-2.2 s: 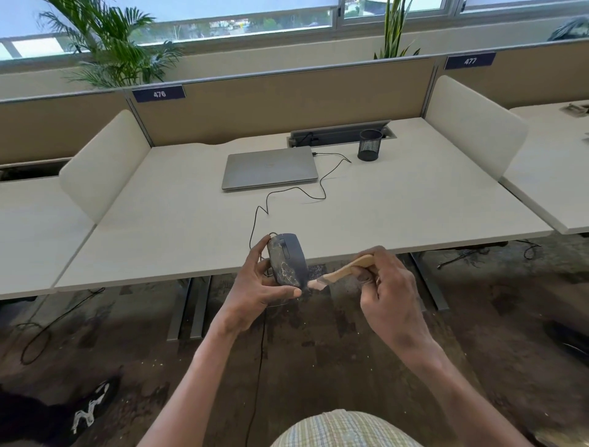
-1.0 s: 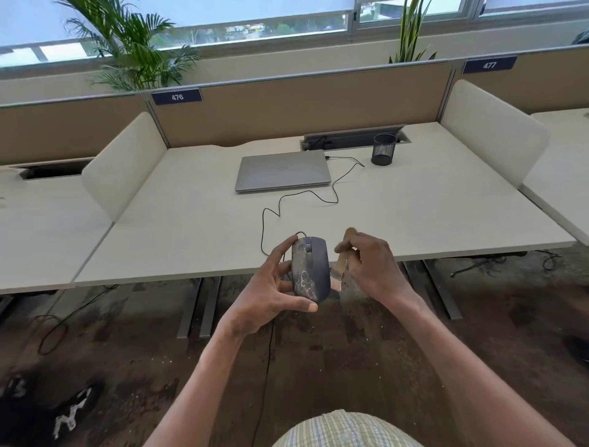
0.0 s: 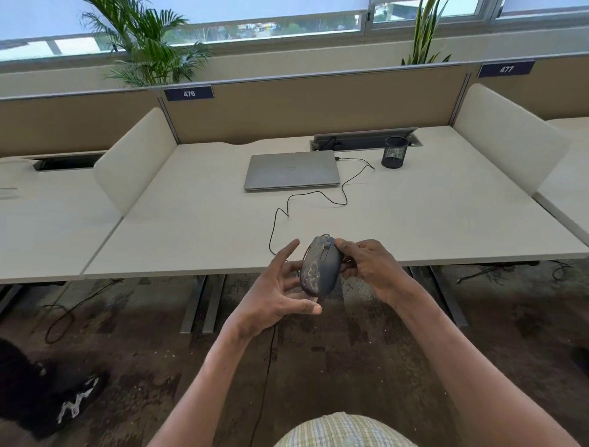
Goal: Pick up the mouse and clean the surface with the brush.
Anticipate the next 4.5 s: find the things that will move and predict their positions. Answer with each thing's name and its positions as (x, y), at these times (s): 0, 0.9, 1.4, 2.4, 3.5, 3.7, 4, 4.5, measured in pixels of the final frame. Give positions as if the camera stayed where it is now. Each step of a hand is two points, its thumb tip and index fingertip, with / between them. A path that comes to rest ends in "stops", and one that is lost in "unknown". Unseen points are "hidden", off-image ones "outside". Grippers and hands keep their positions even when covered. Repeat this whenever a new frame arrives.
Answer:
dark gray wired mouse: (321, 265) (329, 257) (329, 257) (328, 257) (338, 284) (334, 286) (334, 289) (336, 292)
small wooden-handled brush: hidden hidden hidden hidden (318, 256) (308, 260) (301, 256) (303, 261)
left hand: (323, 312)/(302, 242) (325, 285)/(299, 254) (327, 279)/(299, 250) (329, 279)/(307, 251) (332, 300)/(311, 273) (329, 303)/(313, 281) (329, 308)/(314, 287) (331, 313)/(316, 293)
right hand: (337, 240)/(332, 260) (357, 243)/(348, 262) (358, 245)/(347, 260) (359, 247)/(348, 266) (317, 252)/(315, 217) (305, 254)/(300, 224) (298, 252)/(294, 222) (301, 255)/(295, 229)

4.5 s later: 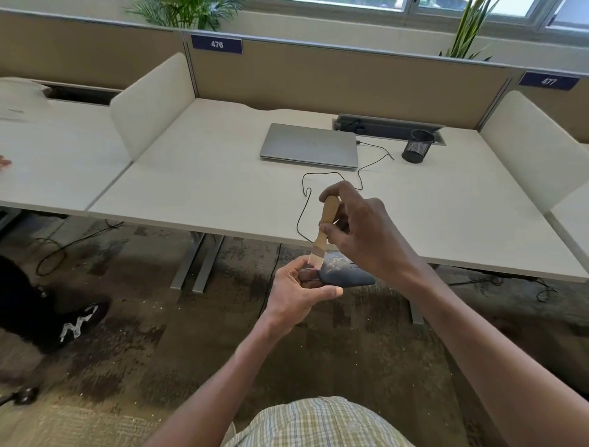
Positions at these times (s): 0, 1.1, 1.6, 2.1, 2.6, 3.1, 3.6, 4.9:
dark gray wired mouse: (346, 270) (344, 274) (340, 271) (340, 270) (340, 267) (339, 268) (338, 270) (334, 271)
small wooden-handled brush: (324, 232) (329, 230) (326, 240) (327, 231) (325, 229) (318, 228) (318, 222) (322, 240)
left hand: (339, 288)/(325, 268) (339, 292)/(327, 260) (332, 288)/(319, 258) (331, 287)/(319, 258) (331, 283)/(319, 259) (332, 286)/(321, 259) (330, 291)/(319, 257) (328, 288)/(312, 257)
right hand: (323, 226)/(323, 200) (331, 226)/(330, 199) (326, 235)/(322, 207) (326, 226)/(322, 199) (324, 225)/(322, 198) (317, 222)/(311, 193) (318, 216)/(313, 186) (321, 235)/(314, 204)

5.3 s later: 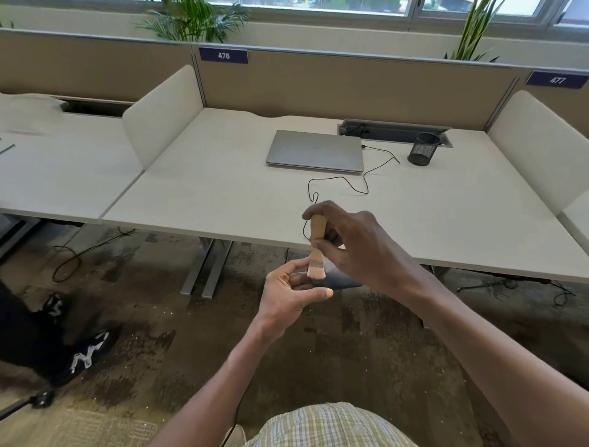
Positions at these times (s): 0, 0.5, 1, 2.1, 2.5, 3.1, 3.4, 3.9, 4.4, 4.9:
dark gray wired mouse: (335, 276) (339, 274) (338, 274) (336, 276) (337, 277) (336, 286) (331, 292) stops
small wooden-handled brush: (317, 246) (318, 233) (325, 226) (339, 241) (338, 235) (328, 236) (330, 237) (329, 243) (335, 246) (334, 242)
left hand: (329, 292)/(314, 263) (334, 295)/(319, 264) (332, 295)/(318, 263) (329, 294)/(311, 261) (332, 298)/(315, 263) (327, 307)/(314, 272) (323, 313)/(312, 275) (324, 315)/(313, 277) stops
right hand: (316, 240)/(308, 213) (316, 226)/(309, 199) (324, 221)/(322, 192) (340, 237)/(337, 208) (339, 230)/(337, 200) (329, 231)/(327, 201) (329, 233)/(329, 203) (330, 237)/(328, 210) (345, 237)/(331, 219) (345, 233)/(336, 214)

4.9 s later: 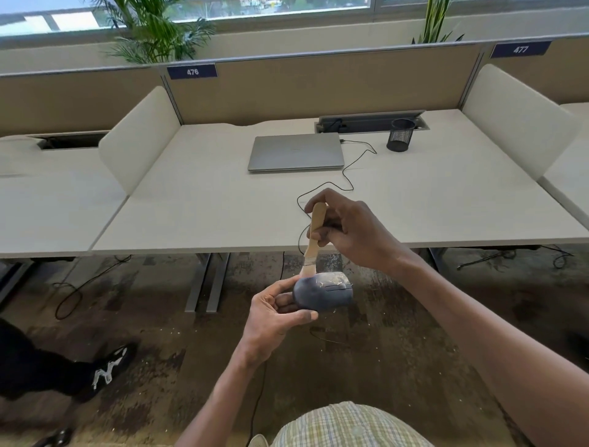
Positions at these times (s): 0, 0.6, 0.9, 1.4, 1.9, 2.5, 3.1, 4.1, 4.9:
dark gray wired mouse: (323, 290) (315, 289) (312, 285) stops
small wooden-handled brush: (314, 240) (315, 238) (316, 241) (314, 246) (319, 241) (312, 239) (300, 246) (308, 231) (289, 235)
left hand: (316, 313)/(305, 276) (308, 309)/(295, 275) (304, 305)/(289, 272) (304, 304)/(290, 271) (306, 304)/(292, 271) (304, 300)/(290, 269) (303, 297)/(289, 267) (310, 300)/(297, 265) (305, 305)/(292, 269)
right hand: (324, 230)/(311, 213) (321, 229)/(310, 210) (318, 236)/(314, 208) (317, 240)/(313, 213) (320, 235)/(317, 207) (313, 232)/(312, 203) (301, 238)/(299, 208) (310, 219)/(315, 201) (302, 219)/(280, 207)

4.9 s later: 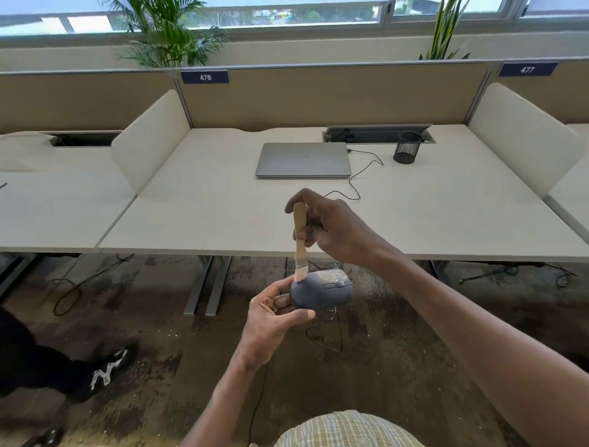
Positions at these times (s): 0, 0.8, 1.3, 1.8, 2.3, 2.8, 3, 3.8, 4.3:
small wooden-handled brush: (300, 241) (316, 234) (319, 226) (318, 233) (324, 233) (328, 232) (328, 241) (324, 232) (332, 231)
right hand: (313, 226)/(292, 212) (331, 222)/(314, 207) (328, 218)/(321, 199) (326, 225)/(323, 205) (332, 227)/(327, 209) (333, 227)/(333, 207) (332, 234)/(330, 212) (331, 224)/(328, 205) (337, 225)/(336, 207)

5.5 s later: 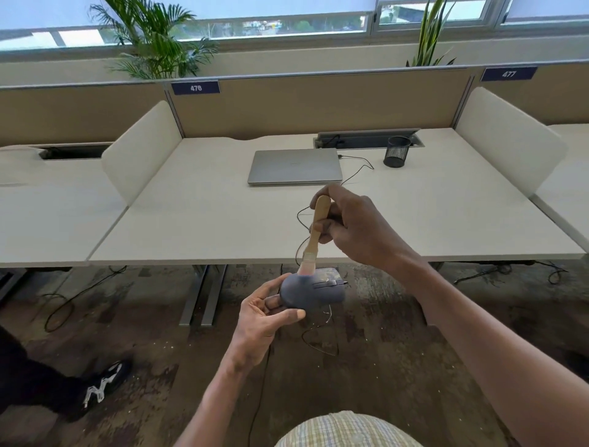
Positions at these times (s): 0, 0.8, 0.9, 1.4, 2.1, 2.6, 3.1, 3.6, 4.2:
small wooden-handled brush: (315, 236) (316, 238) (318, 240) (322, 236) (328, 239) (330, 238) (328, 238) (318, 230) (289, 239)
right hand: (331, 223)/(317, 211) (328, 225)/(319, 211) (330, 227)/(321, 214) (336, 224)/(326, 210) (340, 227)/(331, 212) (341, 227)/(332, 211) (338, 227)/(334, 211) (325, 217)/(322, 193) (287, 229)/(279, 199)

